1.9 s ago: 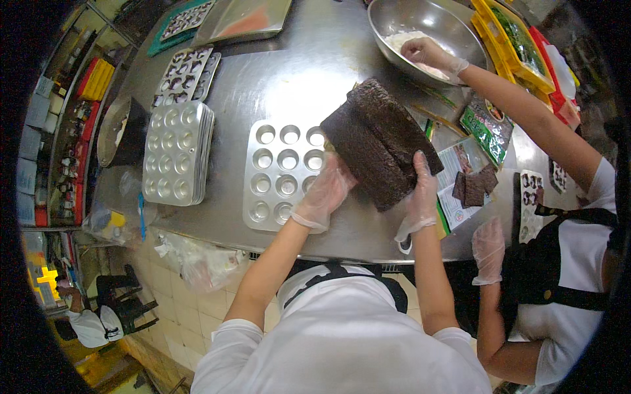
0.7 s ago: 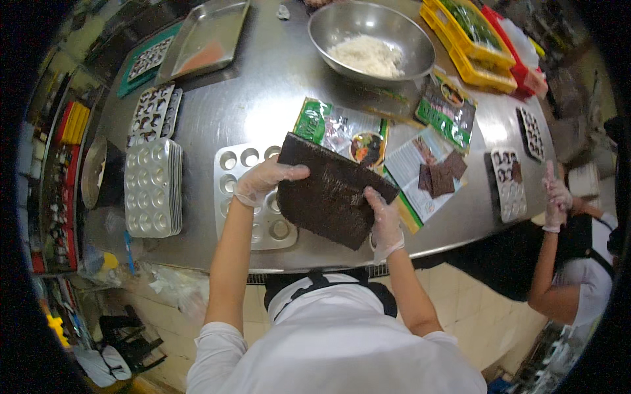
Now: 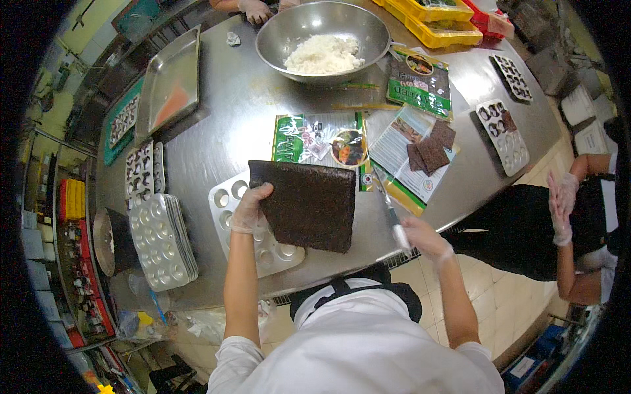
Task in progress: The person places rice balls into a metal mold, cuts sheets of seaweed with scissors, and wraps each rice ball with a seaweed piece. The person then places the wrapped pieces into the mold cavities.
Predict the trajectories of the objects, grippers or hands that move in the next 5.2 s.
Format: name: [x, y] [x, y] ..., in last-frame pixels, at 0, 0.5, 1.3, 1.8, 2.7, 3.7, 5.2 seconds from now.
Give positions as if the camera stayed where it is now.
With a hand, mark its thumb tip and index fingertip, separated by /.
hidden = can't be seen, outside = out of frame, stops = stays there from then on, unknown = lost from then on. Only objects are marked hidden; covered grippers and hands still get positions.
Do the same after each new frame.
stack of dark seaweed sheets: [307, 205] [311, 204] [317, 208] [315, 205] [317, 209] [323, 225] [341, 239]
scissors with grey and white handles: [393, 219] [418, 246] [411, 245] [402, 248] [395, 253] [393, 253] [374, 212]
left hand: [270, 185]/[279, 179] [274, 181]/[284, 176] [287, 189]/[294, 172] [294, 187]/[301, 172] [303, 196]/[305, 185] [321, 213]/[325, 207] [339, 225]/[339, 218]
right hand: [394, 235]/[397, 234] [451, 259]/[428, 280] [441, 247]/[421, 276] [429, 254]/[422, 282] [414, 258]/[408, 281] [404, 258]/[389, 276] [386, 220]/[379, 236]

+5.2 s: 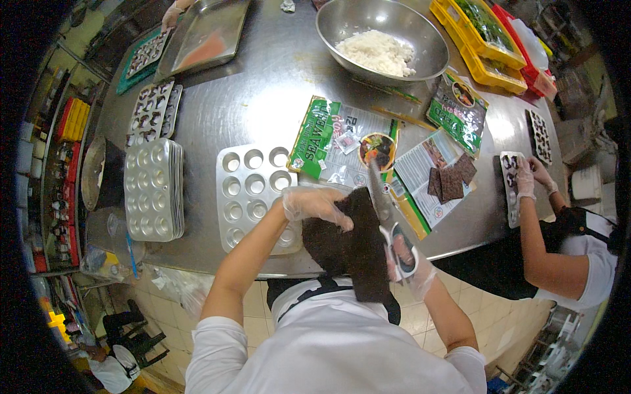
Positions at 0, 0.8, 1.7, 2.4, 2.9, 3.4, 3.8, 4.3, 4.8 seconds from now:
stack of dark seaweed sheets: [352, 242] [334, 202] [338, 186] stops
smaller folded stack of dark seaweed: hidden hidden [363, 161] [367, 196] [366, 210] [375, 199] [378, 194] [365, 193] [357, 192]
scissors with grey and white handles: [388, 225] [402, 234] stops
left hand: [347, 226]/[347, 218] [334, 190]/[331, 178] [357, 155]/[347, 150] [365, 177]/[372, 175] [364, 183]/[374, 174] [369, 205]/[374, 188] [370, 200]/[367, 173] [359, 172]/[358, 170] [352, 167]/[346, 169]
right hand: [396, 235]/[381, 247] [365, 201]/[371, 186] [364, 180]/[370, 161] [391, 176]/[387, 154] [399, 206]/[380, 188] [406, 200]/[389, 181] [393, 191]/[379, 182] [368, 208]/[360, 192] [366, 199]/[360, 200]

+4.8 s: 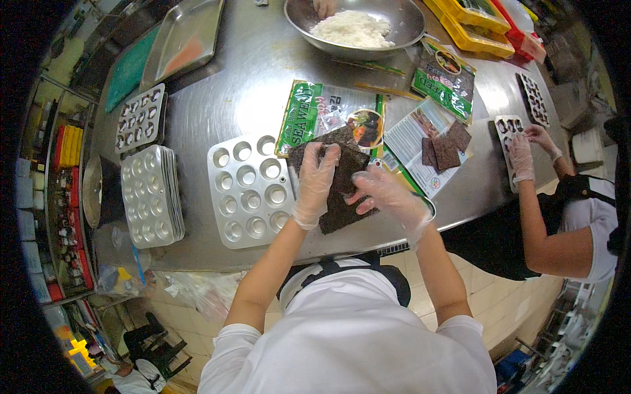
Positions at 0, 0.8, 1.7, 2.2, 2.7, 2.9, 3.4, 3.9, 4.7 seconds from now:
smaller folded stack of dark seaweed: [346, 169] [353, 150] [358, 156] [356, 163] [363, 182] [364, 185] [355, 181] [409, 228] [376, 220]
scissors with grey and white handles: [424, 205] [397, 199] [410, 214] [400, 224] [397, 227] [395, 228] [408, 208] hidden hidden
left hand: [337, 145]/[333, 148] [339, 149]/[347, 142] [348, 153]/[355, 150] [355, 161]/[356, 168] [367, 176]/[367, 167] [370, 185]/[371, 170] [357, 184]/[349, 166] [398, 247]/[412, 228] [352, 208]/[362, 186]
right hand: [355, 175]/[351, 178] [410, 215]/[418, 204] [432, 223]/[407, 253] [412, 239]/[403, 263] [407, 239]/[398, 261] [408, 238]/[397, 262] [405, 220]/[412, 215] [402, 207]/[385, 218] [384, 213]/[367, 200]

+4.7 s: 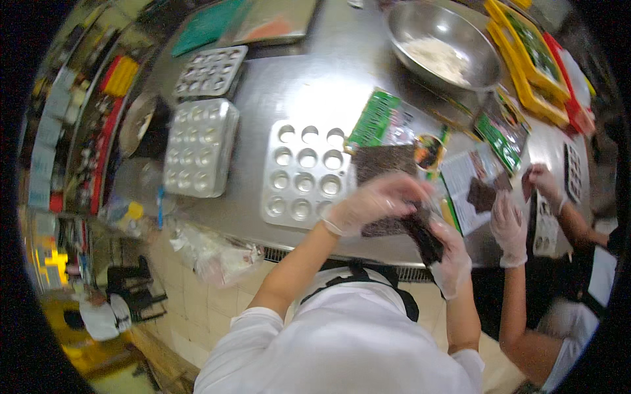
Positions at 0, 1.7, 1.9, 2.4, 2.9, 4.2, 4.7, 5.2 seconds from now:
stack of dark seaweed sheets: [385, 177] [385, 177] [385, 177] [385, 177] [385, 177] [385, 177] [399, 197] [410, 187]
smaller folded stack of dark seaweed: [422, 234] [418, 187] [416, 191] [423, 190] [427, 204] [483, 177] stops
scissors with grey and white handles: hidden [459, 250] [460, 252] [450, 250] [444, 247] [450, 236] [461, 229] [461, 229]
left hand: [406, 216]/[419, 200] [405, 183]/[413, 177] [405, 185]/[406, 179] [413, 187]/[416, 174] [418, 198]/[419, 186] [441, 151]/[429, 136] [387, 173]/[392, 162] [403, 178]/[393, 163]
right hand: [431, 230]/[418, 214] [467, 268]/[450, 284] [470, 266]/[454, 284] [459, 265]/[440, 283] [453, 264]/[424, 284] [447, 250]/[458, 247] [419, 196]/[426, 185] [429, 196]/[438, 183]

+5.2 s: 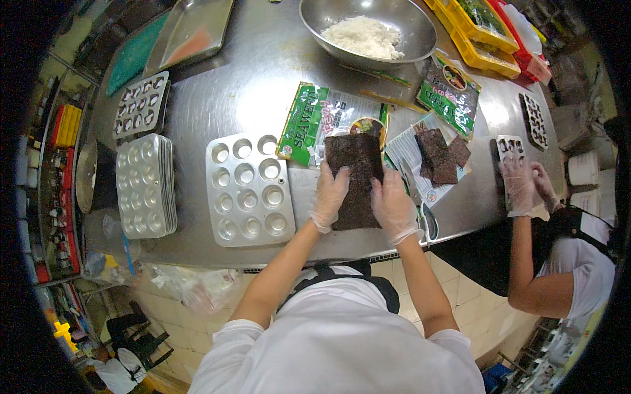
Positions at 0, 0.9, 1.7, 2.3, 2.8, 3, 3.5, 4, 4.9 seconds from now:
stack of dark seaweed sheets: [354, 180] [351, 191] [337, 164] [333, 160] [322, 149] [325, 149] [339, 154] [345, 169] [368, 195]
scissors with grey and white handles: [421, 207] [421, 207] [421, 215] [384, 238] [370, 244] [371, 249] [371, 244] [370, 245] [384, 241]
left hand: [347, 169]/[335, 155] [343, 154]/[347, 146] [322, 141]/[332, 139] [316, 138]/[326, 137] [304, 131]/[314, 135] [311, 132]/[320, 133] [336, 159]/[325, 135] [341, 161]/[335, 149] [357, 191]/[357, 182]
right hand: [379, 182]/[386, 166] [361, 186]/[368, 184] [414, 237]/[416, 235] [402, 255]/[379, 269] [387, 259]/[368, 277] [379, 263]/[368, 277] [377, 254]/[366, 271] [377, 248]/[364, 268] [386, 242]/[364, 253]

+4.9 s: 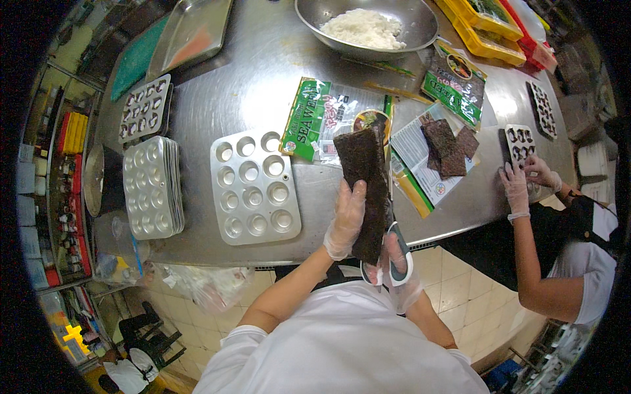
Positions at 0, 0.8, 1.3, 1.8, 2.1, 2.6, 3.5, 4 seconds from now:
stack of dark seaweed sheets: [367, 189] [374, 202] [374, 204] [367, 190] [373, 194] [364, 210] [379, 196] [371, 208]
scissors with grey and white handles: [389, 236] [407, 223] [416, 199] [424, 217] stops
left hand: [362, 185]/[362, 177] [370, 195]/[370, 188] [367, 203]/[363, 188] [353, 195]/[358, 181] [359, 196]/[364, 179] [350, 175]/[369, 181] [379, 198]/[380, 172] [368, 213]/[376, 191]
right hand: [392, 238]/[371, 248] [404, 224]/[380, 236] [423, 210]/[399, 225] [411, 188]/[410, 180] [379, 186]/[378, 167] [380, 197]/[373, 183] [397, 172]/[392, 160] [403, 197]/[396, 176]

